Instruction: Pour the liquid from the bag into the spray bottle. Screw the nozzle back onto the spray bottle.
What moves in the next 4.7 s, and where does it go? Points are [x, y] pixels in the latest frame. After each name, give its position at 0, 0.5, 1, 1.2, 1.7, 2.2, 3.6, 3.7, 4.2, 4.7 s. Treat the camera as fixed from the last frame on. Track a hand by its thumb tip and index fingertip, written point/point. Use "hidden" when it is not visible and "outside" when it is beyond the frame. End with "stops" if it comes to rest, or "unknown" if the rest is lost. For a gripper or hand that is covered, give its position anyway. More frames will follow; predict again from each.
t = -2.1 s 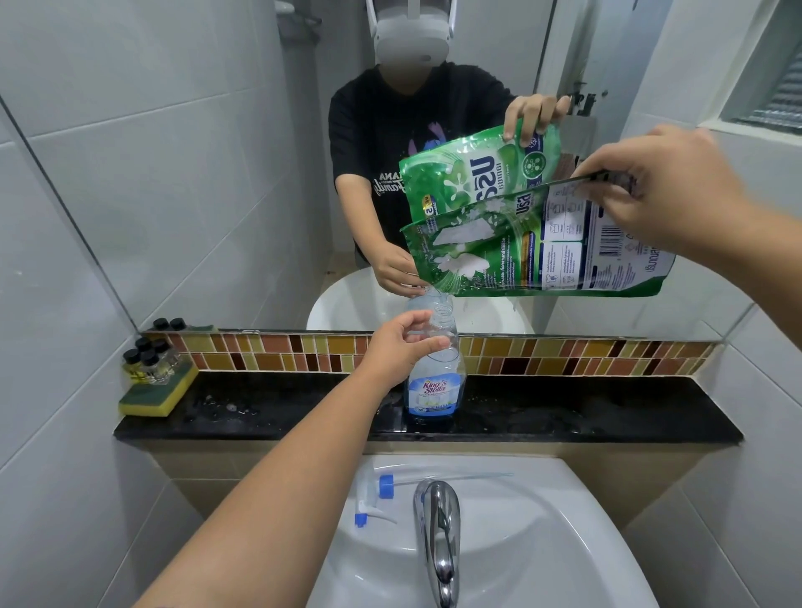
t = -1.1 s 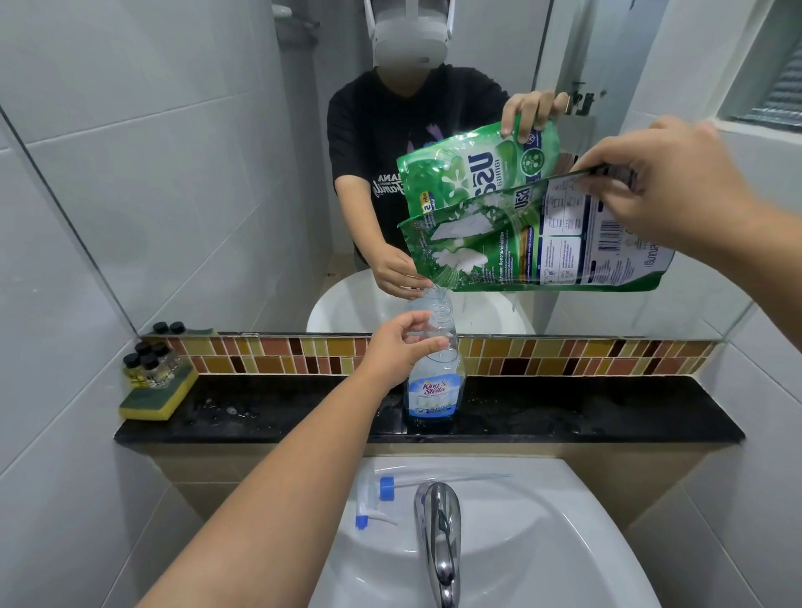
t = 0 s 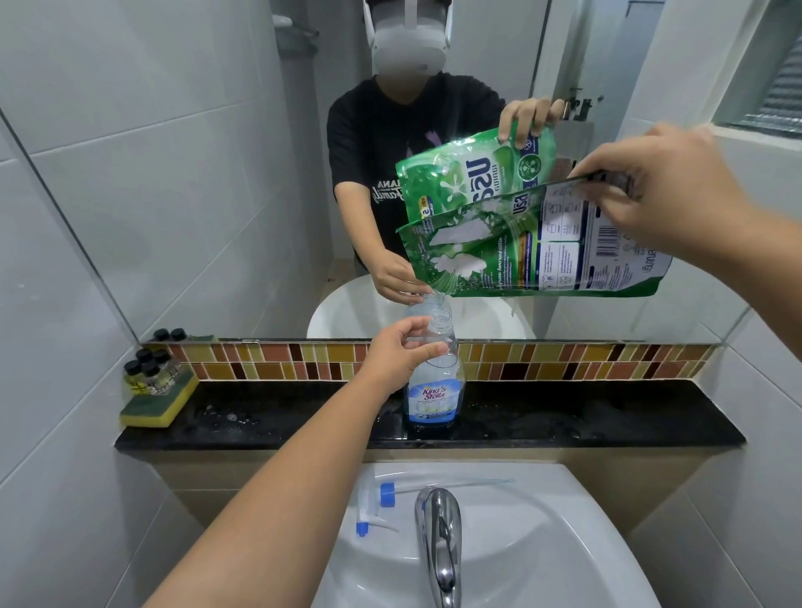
green detergent refill pouch: [536, 243] [535, 252] [535, 278] [529, 289] [527, 308] [516, 334] [532, 351] [534, 353] [535, 353] [544, 354]
left hand: [446, 346]/[429, 320] [447, 346]/[429, 319] [447, 345]/[428, 318] [446, 346]/[431, 320] [448, 348]/[432, 323] [450, 349]/[435, 324] [445, 348]/[431, 324] [443, 352]/[427, 324] [442, 368]/[431, 338] [446, 386]/[421, 342]
right hand: [584, 185]/[571, 174] [581, 196]/[569, 187] [586, 236]/[579, 230] [585, 253]/[577, 246] [594, 290]/[588, 281] [578, 344]/[574, 340] [555, 380]/[552, 360] [554, 379]/[552, 356] [549, 386]/[559, 364] [469, 464]/[454, 459]

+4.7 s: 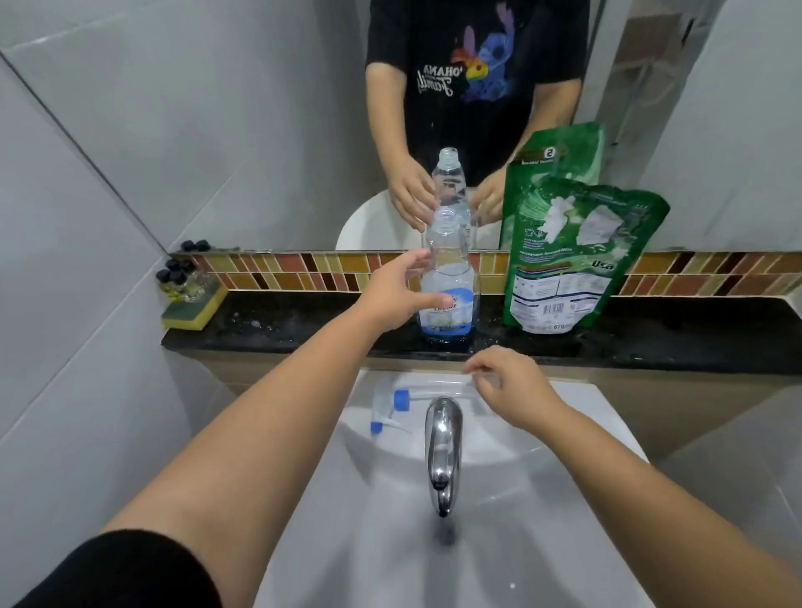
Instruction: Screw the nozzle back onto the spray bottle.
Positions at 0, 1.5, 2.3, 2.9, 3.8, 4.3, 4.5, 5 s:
clear spray bottle with blue label: [447, 282] [427, 284] [429, 311] [433, 309] [439, 305] stops
white and blue spray nozzle: [387, 404] [480, 335] outside [455, 148] [431, 208] [428, 198] [434, 208] [437, 215]
left hand: [454, 297]/[433, 250] [427, 312]/[433, 258] [431, 333]/[421, 283] [435, 330]/[429, 281] [436, 316]/[436, 275] stops
right hand: [477, 377]/[461, 372] [487, 357]/[479, 319] outside [441, 194]/[465, 171] [419, 239]/[443, 206] [424, 190]/[405, 185] [440, 189]/[413, 181] [409, 186]/[406, 184]

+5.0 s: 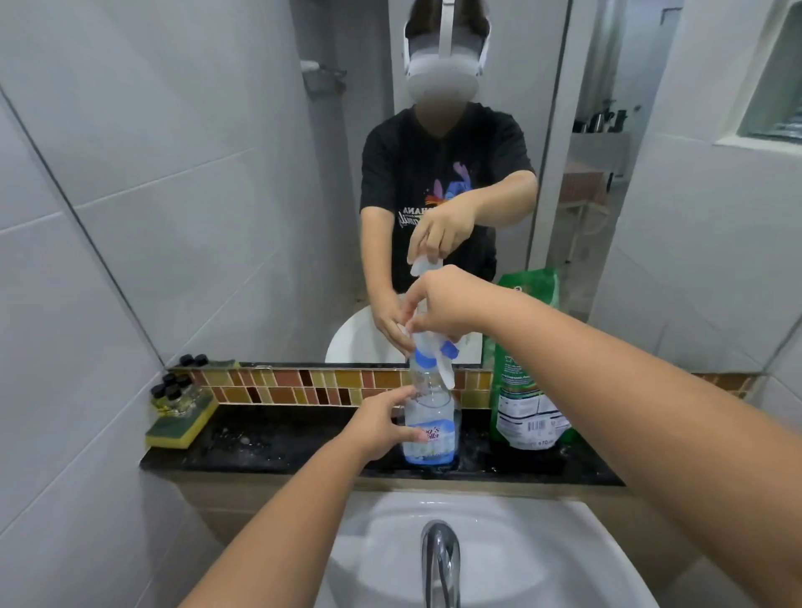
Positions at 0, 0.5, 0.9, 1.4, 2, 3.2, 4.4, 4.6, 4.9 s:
clear spray bottle with blue label: [429, 420] [428, 419] [427, 418] [428, 419] [429, 419] [429, 420] [395, 426] [344, 415] [264, 402]
white and blue spray nozzle: [431, 347] [420, 338] [425, 338] [428, 344] [413, 341] [417, 340] [397, 327] [324, 313] [233, 303]
left hand: [427, 438]/[427, 389] [425, 436]/[423, 389] [426, 436]/[423, 389] [427, 436]/[426, 389] [426, 432]/[425, 385] [427, 439]/[429, 390] [400, 438]/[385, 401] [346, 431]/[330, 393] [261, 423]/[248, 380]
right hand: [407, 323]/[404, 320] [404, 323]/[448, 321] [424, 347]/[421, 326] [439, 319]/[407, 325] [406, 344]/[439, 327] [413, 345]/[435, 341] [410, 357]/[425, 296] [379, 421]/[382, 358] [283, 408]/[290, 372]

